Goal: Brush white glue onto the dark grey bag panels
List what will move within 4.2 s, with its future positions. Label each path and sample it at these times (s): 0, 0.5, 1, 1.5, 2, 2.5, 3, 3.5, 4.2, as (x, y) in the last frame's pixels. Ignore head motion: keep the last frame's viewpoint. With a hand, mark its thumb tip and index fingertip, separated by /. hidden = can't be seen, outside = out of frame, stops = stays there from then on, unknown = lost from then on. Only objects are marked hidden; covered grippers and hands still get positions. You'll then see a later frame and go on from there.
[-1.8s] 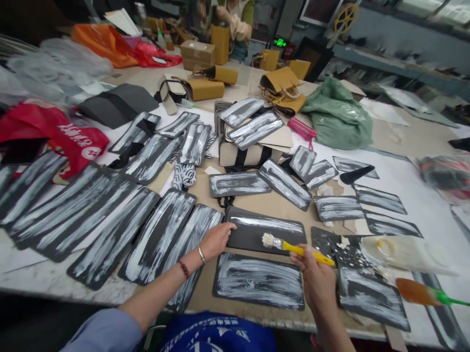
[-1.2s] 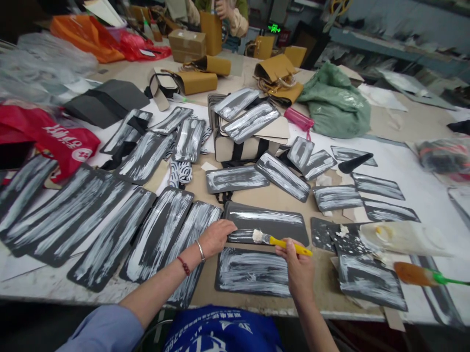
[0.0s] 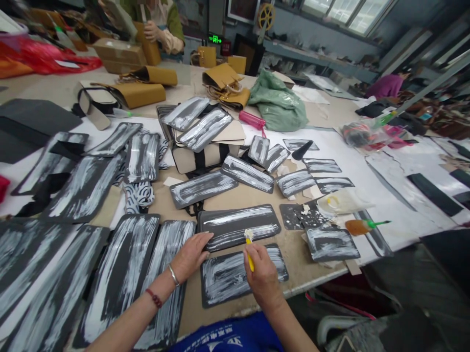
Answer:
yellow-handled glue brush: (250, 251) (211, 267) (220, 225) (224, 234) (288, 218) (275, 221) (278, 232) (261, 242) (262, 240)
left hand: (203, 250)/(214, 236) (202, 250)/(209, 235) (203, 252)/(209, 246) (204, 250)/(209, 246) (202, 250)/(209, 247) (203, 251)/(209, 246) (204, 252)/(210, 246) (195, 238)/(203, 225) (207, 226)/(208, 220)
right hand: (247, 254)/(243, 247) (212, 274)/(205, 265) (224, 220)/(224, 222) (230, 228)/(230, 230) (288, 214)/(289, 215) (272, 223)/(268, 217) (275, 237)/(271, 230) (265, 243)/(260, 239) (265, 242)/(260, 239)

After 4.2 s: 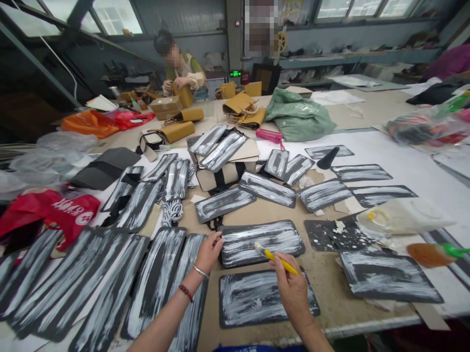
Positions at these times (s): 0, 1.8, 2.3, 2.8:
yellow-handled glue brush: (275, 259) (332, 270) outside hidden
long dark grey bag panel: (261, 242) (253, 246) (323, 301) outside
left hand: (222, 240)/(225, 234) (219, 249)/(219, 243) unknown
right hand: (278, 261)/(273, 257) (351, 273)/(341, 267) outside unknown

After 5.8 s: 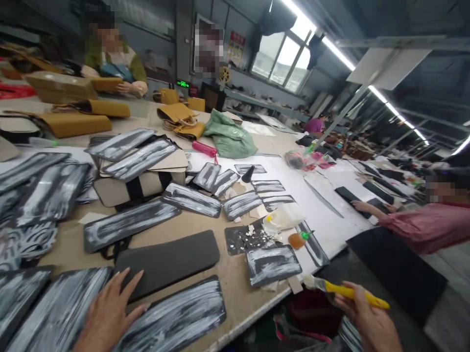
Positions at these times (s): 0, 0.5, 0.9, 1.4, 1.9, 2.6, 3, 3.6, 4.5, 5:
yellow-handled glue brush: (344, 291) (279, 215) (271, 217) (260, 223) (245, 232) (146, 252) (180, 242) (229, 231) (224, 235) (181, 268)
left hand: (142, 298)/(138, 275) (134, 297)/(138, 279) (143, 295)/(142, 276) (143, 294)/(146, 273) (132, 300)/(136, 282) (131, 302)/(134, 284) (130, 299)/(134, 283) (129, 298)/(134, 283) (121, 304)/(127, 289) (118, 304)/(124, 292)
right hand: (357, 288)/(346, 287) (281, 212)/(280, 215) (273, 213)/(273, 215) unknown

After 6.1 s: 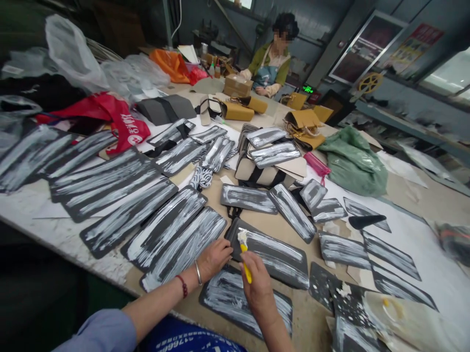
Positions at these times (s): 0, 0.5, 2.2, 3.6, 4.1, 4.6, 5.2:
yellow-handled glue brush: (245, 257) (259, 266) hidden (288, 259) (282, 269) (289, 272) (289, 275)
left hand: (230, 254)/(233, 253) (230, 253)/(235, 249) (233, 254)/(235, 251) (232, 254)/(234, 250) (232, 254)/(236, 251) (230, 232)/(239, 224) (232, 228)/(242, 224)
right hand: (244, 269)/(239, 256) (267, 266)/(262, 263) unknown

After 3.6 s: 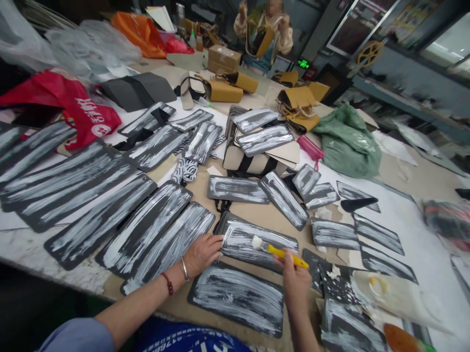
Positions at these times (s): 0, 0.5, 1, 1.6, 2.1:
yellow-handled glue brush: (278, 253) (271, 267) (279, 268) stops
left hand: (221, 252)/(223, 247) (220, 252)/(225, 248) (218, 229)/(227, 220) (219, 225)/(231, 219) (230, 239)/(230, 240)
right hand: (286, 252)/(281, 252) (274, 270)/(269, 262) (289, 270)/(281, 266) (287, 273)/(282, 268) (294, 275)/(286, 270)

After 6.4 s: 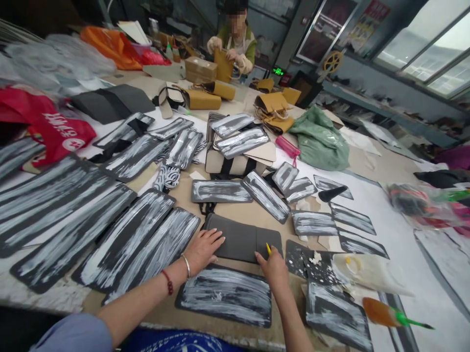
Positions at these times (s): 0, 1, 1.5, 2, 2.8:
yellow-handled glue brush: (271, 257) (290, 274) (291, 285) (287, 280) (280, 272)
small dark grey panel piece: (269, 243) (277, 255) (273, 266) (272, 264) (271, 261)
left hand: (214, 257)/(225, 240) (221, 256)/(225, 238) (220, 254)/(224, 239) (249, 256)/(241, 243) (251, 253)/(253, 254)
right hand: (258, 252)/(271, 247) (283, 266)/(280, 268) (283, 274)/(281, 280) unknown

